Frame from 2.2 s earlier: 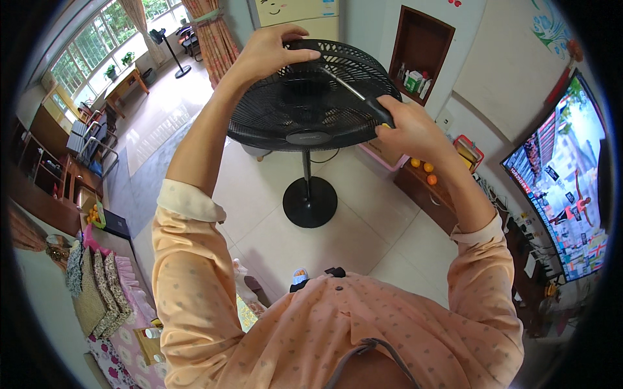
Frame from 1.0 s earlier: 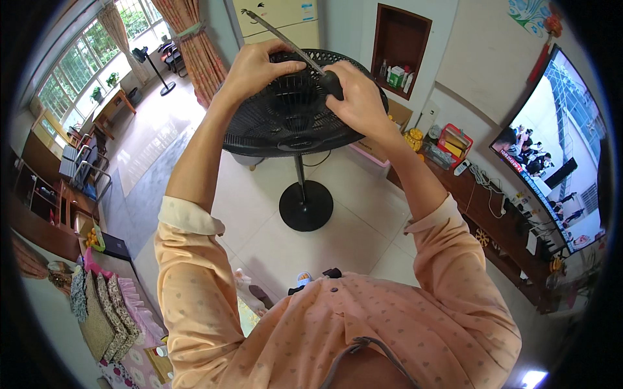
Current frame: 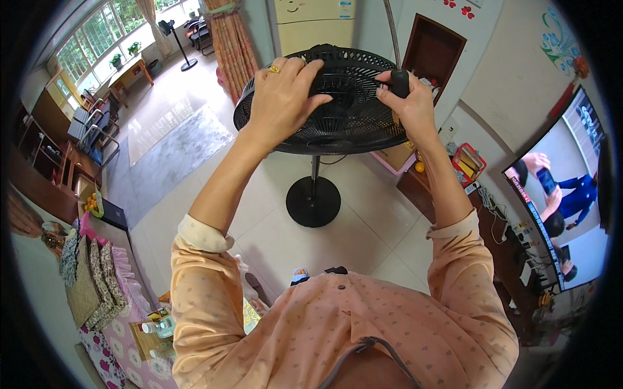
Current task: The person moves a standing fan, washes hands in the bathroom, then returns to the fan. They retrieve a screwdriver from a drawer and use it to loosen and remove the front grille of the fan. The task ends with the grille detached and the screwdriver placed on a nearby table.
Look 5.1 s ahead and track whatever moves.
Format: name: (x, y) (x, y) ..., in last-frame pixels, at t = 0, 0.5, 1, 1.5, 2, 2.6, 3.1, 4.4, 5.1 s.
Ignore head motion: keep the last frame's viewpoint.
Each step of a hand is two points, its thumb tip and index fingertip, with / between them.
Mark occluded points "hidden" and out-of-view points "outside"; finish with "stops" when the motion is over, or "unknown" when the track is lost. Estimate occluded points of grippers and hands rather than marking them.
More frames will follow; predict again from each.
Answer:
black and yellow screwdriver: (398, 64) (403, 58) (428, 69) (447, 70) (404, 74) (399, 71) (427, 92) (394, 118) (401, 106)
black standing fan: (323, 105) (324, 103) (339, 103) (345, 104) (351, 105) (349, 100) (351, 102) (342, 111) (362, 130)
left hand: (326, 100)/(317, 67) (321, 96)/(312, 66) (348, 96)/(352, 68) (387, 104)/(377, 85) (400, 90)/(376, 90) (381, 76)/(361, 86) (390, 74)/(373, 84) (401, 109)/(384, 89) (365, 100)/(360, 97)
right hand: (378, 92)/(379, 80) (381, 81)/(379, 69) (409, 88)/(404, 80) (426, 87)/(429, 83) (404, 99)/(407, 89) (398, 94)/(401, 85) (414, 104)/(415, 106) (395, 137)/(387, 122) (401, 129)/(401, 113)

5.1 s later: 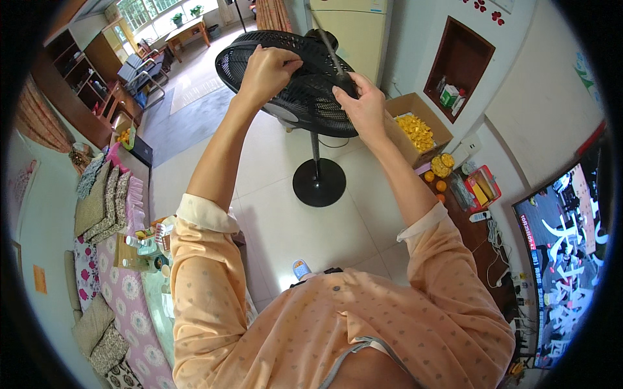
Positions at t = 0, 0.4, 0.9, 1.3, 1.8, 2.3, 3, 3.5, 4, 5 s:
black and yellow screwdriver: (339, 70) (311, 59) (311, 63) (338, 46) (321, 43) (308, 50) (363, 17) (310, 49) (294, 38) (292, 37)
left hand: (297, 62)/(297, 60) (303, 71)/(310, 66) (261, 55)/(257, 43) (266, 53)/(259, 39) (272, 55)/(259, 35) (310, 79)/(307, 62) (312, 71)/(312, 58) (306, 74)/(303, 59) (300, 77)/(297, 64) (300, 72)/(297, 52)
right hand: (335, 90)/(341, 78) (324, 77)/(329, 62) (328, 80)/(333, 66) (340, 65)/(343, 61) (334, 66)/(340, 60) (332, 67)/(334, 52) (361, 37)/(368, 27) (332, 63)/(331, 51) (320, 50)/(317, 40) (314, 52)/(315, 43)

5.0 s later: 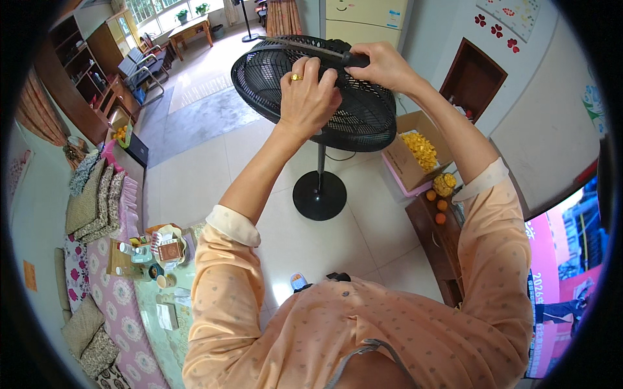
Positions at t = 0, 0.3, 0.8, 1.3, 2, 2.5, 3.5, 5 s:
black and yellow screwdriver: (338, 54) (346, 57) (371, 67) (252, 179) (214, 300) (213, 303) stops
black standing fan: (314, 94) (315, 97) (317, 100) (339, 106) stops
left hand: (332, 91)/(334, 70) (334, 98)/(335, 73) (335, 112)/(321, 91) (276, 208)/(262, 196) (227, 308)/(225, 310) (224, 315)/(219, 315) (190, 282)/(182, 275) (258, 219)/(263, 222)
right hand: (350, 71)/(350, 61) (349, 75)/(354, 72) (357, 79)/(360, 88) (251, 186)/(248, 193) (209, 285)/(212, 287) (206, 290)/(212, 293) (194, 248)/(188, 255) (273, 211)/(268, 214)

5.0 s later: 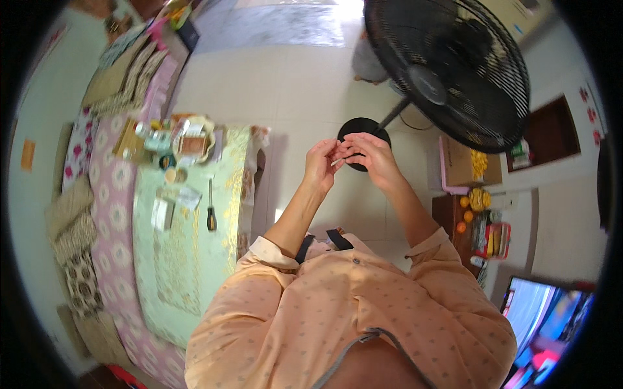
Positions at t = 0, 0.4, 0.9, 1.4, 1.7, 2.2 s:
left hand: (330, 139)/(334, 144) (260, 243)/(268, 245) (268, 325)/(270, 322) (266, 318)/(269, 315) (261, 321)/(266, 316) (243, 308)/(248, 297)
right hand: (357, 138)/(347, 139) (274, 225)/(269, 231) (270, 315)/(272, 317) (258, 311)/(263, 313) (260, 317)/(262, 316) (247, 294)/(246, 284)

